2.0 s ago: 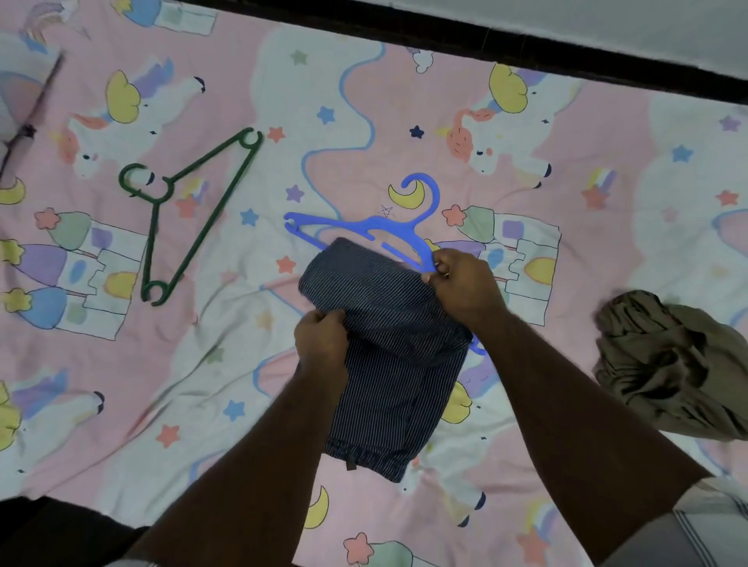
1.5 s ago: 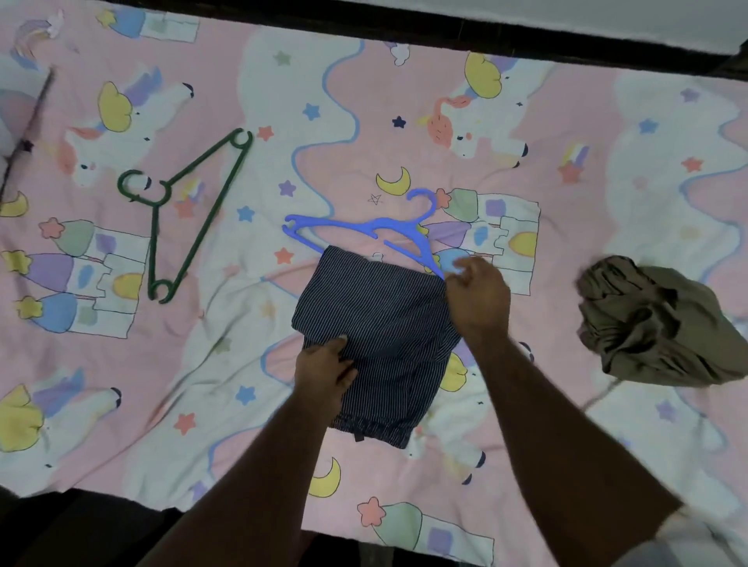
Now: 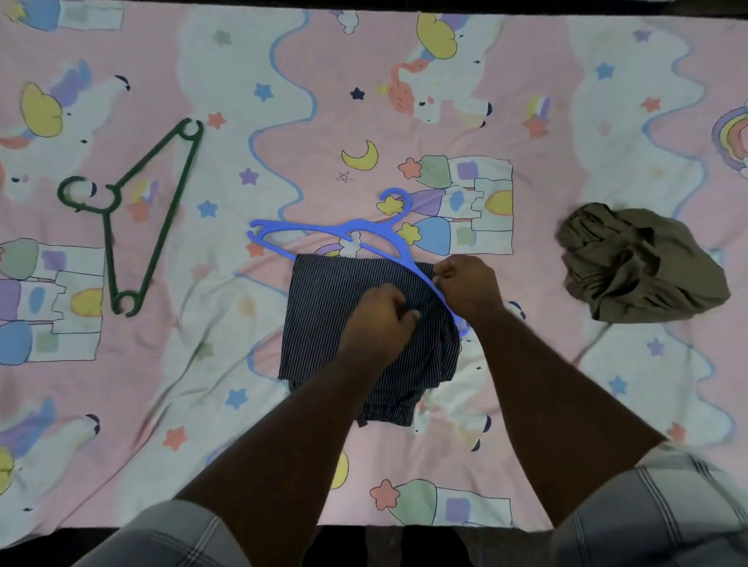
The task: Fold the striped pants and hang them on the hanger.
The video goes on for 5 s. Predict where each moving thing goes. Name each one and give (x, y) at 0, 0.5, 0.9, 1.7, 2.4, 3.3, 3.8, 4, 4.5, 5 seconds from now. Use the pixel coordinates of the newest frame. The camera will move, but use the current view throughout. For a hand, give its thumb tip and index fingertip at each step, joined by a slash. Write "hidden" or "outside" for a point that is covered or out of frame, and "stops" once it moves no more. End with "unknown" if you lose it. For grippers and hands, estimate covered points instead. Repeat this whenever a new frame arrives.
dark striped pants: (365, 333) (368, 332) (373, 334) (382, 335) (378, 333) (377, 340) (371, 342) (373, 340) (372, 309) hidden
blue plastic hanger: (368, 237) (374, 236) (378, 233) (352, 217) (368, 223) (367, 235) (366, 232) (366, 232) (351, 184) hidden
left hand: (418, 310)/(401, 304) (422, 336)/(412, 337) (405, 311)/(398, 319) (326, 265)/(329, 257) (311, 277)/(312, 240) (302, 367)/(291, 364) (291, 278)/(271, 287) (299, 266)/(293, 279) (286, 262)/(289, 249) unknown
right hand: (439, 278)/(435, 274) (454, 291)/(450, 282) (454, 265)/(448, 251) (409, 241)/(408, 230) (343, 355)/(344, 325) (388, 407)/(382, 394) (447, 277)/(469, 262) (442, 271)/(478, 263) (461, 260)/(479, 229) unknown

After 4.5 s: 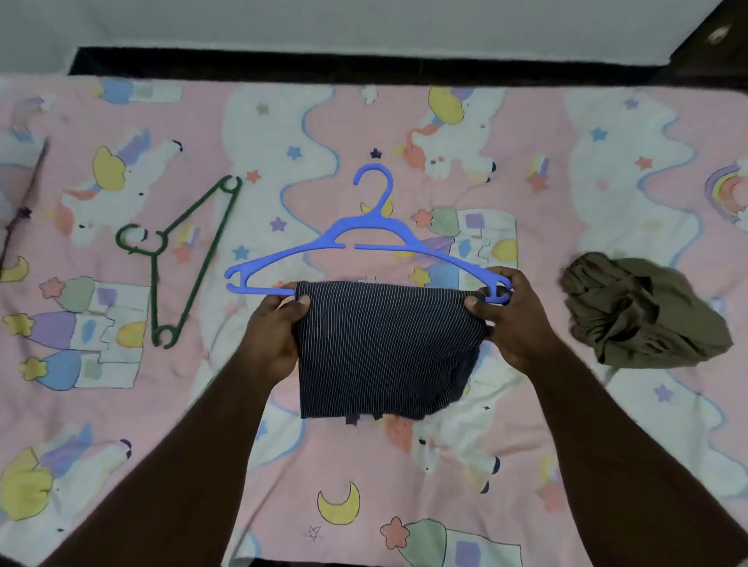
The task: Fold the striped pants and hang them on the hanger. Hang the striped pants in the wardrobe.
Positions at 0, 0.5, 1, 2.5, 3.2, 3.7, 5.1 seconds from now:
dark striped pants: (386, 348) (366, 80) hidden hidden hidden hidden hidden
blue plastic hanger: (369, 237) outside hidden hidden hidden hidden hidden
left hand: (310, 304)/(313, 292) outside unknown
right hand: (467, 305)/(482, 278) outside unknown

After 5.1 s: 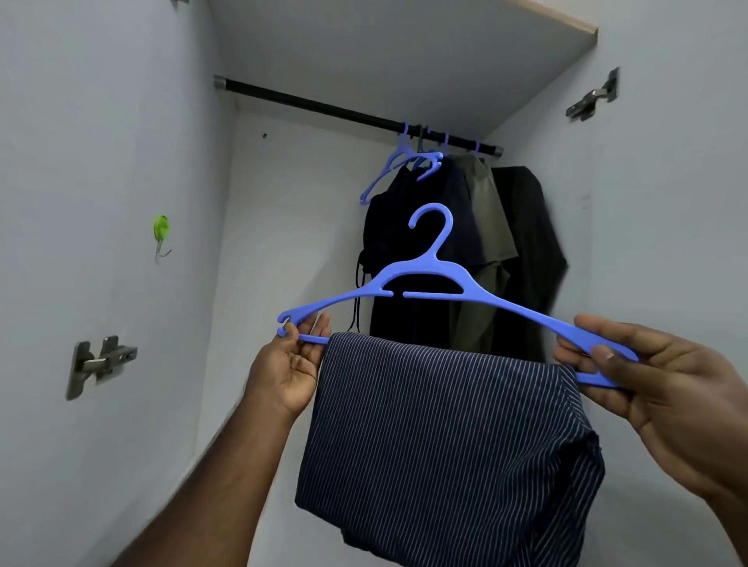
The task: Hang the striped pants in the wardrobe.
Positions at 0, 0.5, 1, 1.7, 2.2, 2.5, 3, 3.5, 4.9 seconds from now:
dark striped pants: (450, 450) (400, 358) (378, 321) (358, 249) (365, 216) (365, 219) (359, 224) stops
blue plastic hanger: (427, 283) (385, 251) (367, 228) (354, 176) (362, 154) (363, 159) (355, 163) (353, 165) (371, 174)
left hand: (295, 325)/(312, 316) (304, 284)/(320, 279) (309, 260)/(318, 259) (308, 206)/(316, 210) (314, 186)/(329, 191) (315, 191)/(333, 196) (311, 205)/(330, 211) (305, 207)/(327, 212) (467, 304)/(443, 267)
right hand: (602, 354)/(577, 323) (485, 291)/(476, 269) (450, 245)/(442, 233) (414, 164)/(405, 162) (415, 137)/(415, 129) (411, 134)/(413, 125) (404, 138)/(402, 136) (400, 148)/(416, 128) (489, 301)/(495, 257)

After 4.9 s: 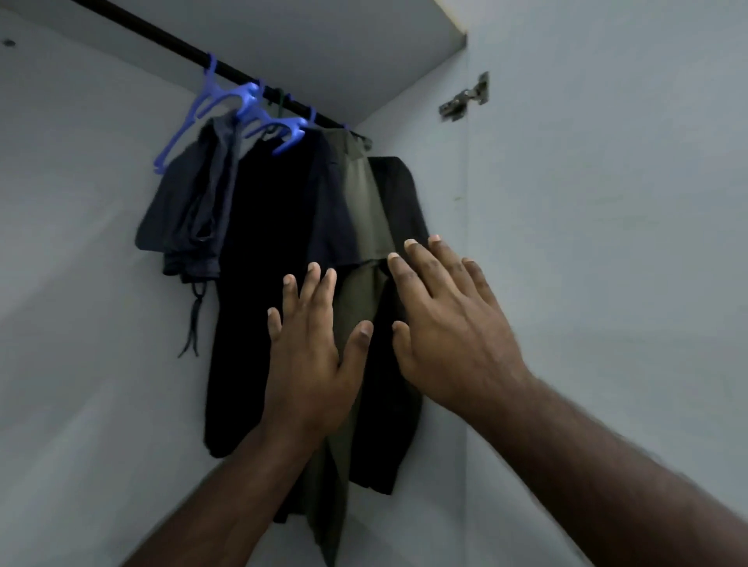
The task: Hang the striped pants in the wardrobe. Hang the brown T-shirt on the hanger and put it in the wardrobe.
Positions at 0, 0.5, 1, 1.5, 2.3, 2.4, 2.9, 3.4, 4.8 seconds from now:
left hand: (366, 322)/(328, 269) outside unknown
right hand: (400, 318)/(401, 256) outside unknown

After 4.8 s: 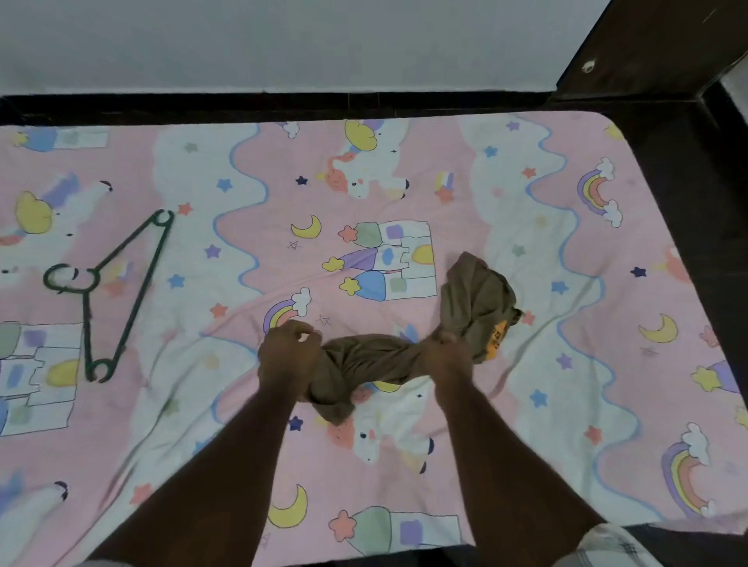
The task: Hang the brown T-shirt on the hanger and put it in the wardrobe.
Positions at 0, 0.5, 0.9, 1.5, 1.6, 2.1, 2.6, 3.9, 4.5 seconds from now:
brown T-shirt: (403, 351) (408, 355) (375, 330) (327, 306) (317, 291) (218, 207) (116, 150) (234, 326) (314, 338)
left hand: (316, 333)/(316, 335) (388, 294)/(387, 290) (375, 291)/(378, 286) (274, 172)/(278, 169) (231, 139)/(233, 129) outside outside (108, 256)/(143, 244) (261, 290)/(260, 277)
right hand: (417, 342)/(421, 348) (457, 304)/(458, 296) (395, 333)/(395, 335) (353, 227)/(363, 194) (350, 193)/(364, 153) outside unknown

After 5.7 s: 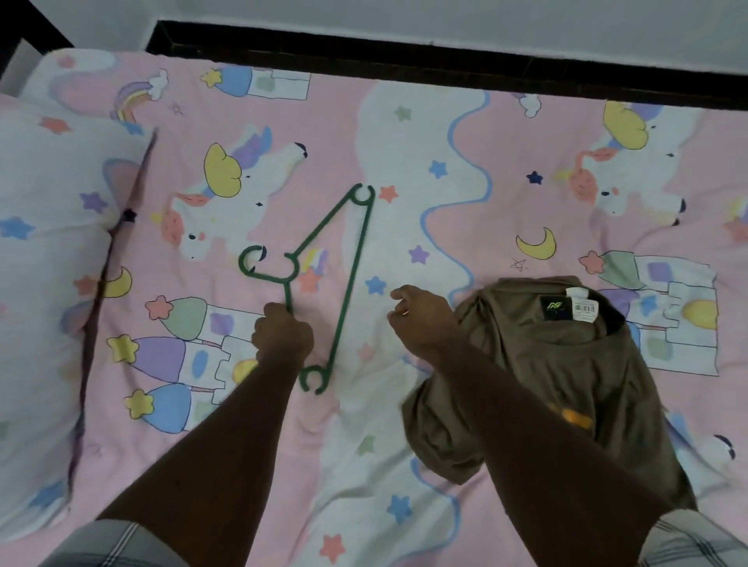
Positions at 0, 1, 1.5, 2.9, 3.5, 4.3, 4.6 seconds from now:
brown T-shirt: (555, 380) (560, 401) (563, 403) (576, 389) (578, 385) (571, 378) (575, 378)
green plastic hanger: (318, 281) (507, 269) (534, 271) (576, 291) (605, 298) (648, 301) (655, 304)
left hand: (288, 331)/(278, 317) (585, 263)/(577, 253) (584, 270)/(584, 274) (527, 278)/(517, 254) (558, 286)/(550, 272) (551, 310)/(517, 318) (505, 302)/(501, 309)
right hand: (396, 311)/(395, 294) (583, 299)/(569, 297) (619, 319)/(621, 334) (651, 313)/(650, 315) (623, 289)/(616, 283) (676, 303)/(655, 294) (683, 305)/(665, 296)

